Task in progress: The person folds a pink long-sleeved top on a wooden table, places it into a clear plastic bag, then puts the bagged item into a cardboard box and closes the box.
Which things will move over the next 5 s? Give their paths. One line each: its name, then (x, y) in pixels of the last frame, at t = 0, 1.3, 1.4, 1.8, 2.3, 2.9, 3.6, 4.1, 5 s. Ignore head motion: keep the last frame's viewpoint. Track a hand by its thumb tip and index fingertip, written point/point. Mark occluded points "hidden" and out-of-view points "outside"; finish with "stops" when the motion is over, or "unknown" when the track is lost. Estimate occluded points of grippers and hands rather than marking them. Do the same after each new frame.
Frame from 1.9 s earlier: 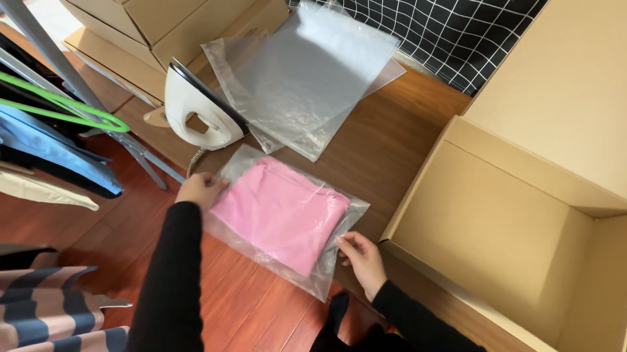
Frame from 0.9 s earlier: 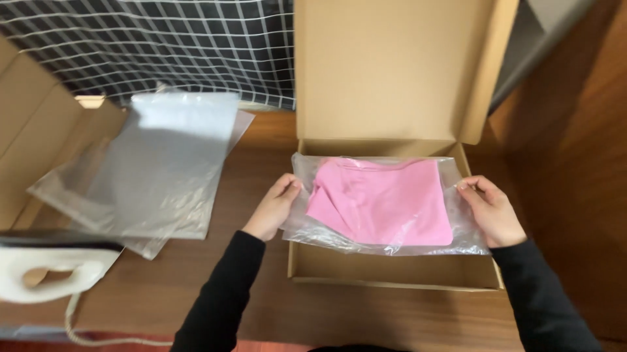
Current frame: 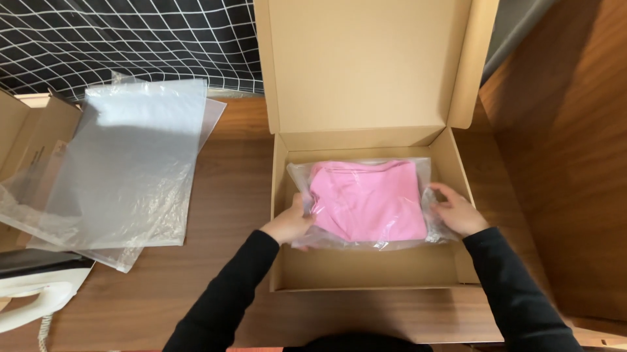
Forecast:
flat cardboard box with hinged lid: (370, 145) (370, 145) (370, 145) (370, 145) (370, 145) (361, 148) (366, 212) (364, 227) (375, 229)
left hand: (326, 219)/(315, 208) (293, 231)/(292, 219) (301, 232)/(300, 217) (355, 210)/(333, 179) (338, 198)/(324, 172) (285, 107)/(268, 85) (245, 249)/(259, 239) (249, 302)/(248, 291) (199, 292)/(227, 261)
right hand: (431, 204)/(428, 186) (445, 212)/(443, 195) (437, 215)/(440, 196) (370, 217)/(380, 187) (416, 222)/(435, 189) (466, 249)/(472, 230) (479, 225)/(473, 215) (495, 280)/(491, 283) (545, 241)/(507, 235)

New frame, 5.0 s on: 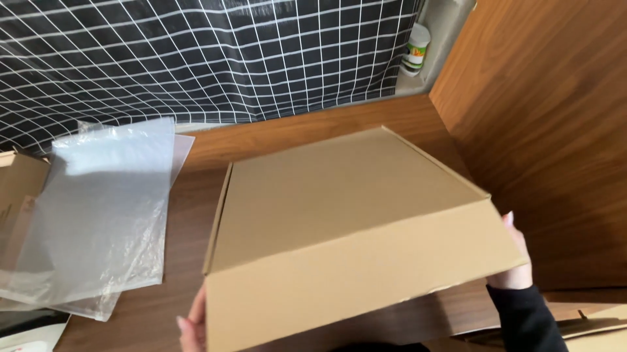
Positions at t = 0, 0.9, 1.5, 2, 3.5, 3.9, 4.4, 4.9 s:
flat cardboard box with hinged lid: (348, 230) (331, 186) (332, 201) (371, 277) outside outside outside outside
left hand: (180, 320)/(208, 285) (207, 269)/(164, 243) (169, 249)/(189, 234) outside/(157, 287) outside outside outside outside/(500, 325)
right hand: (504, 216)/(472, 217) (562, 145)/(495, 117) (495, 130)/(470, 138) (558, 232)/(533, 164) outside outside outside outside

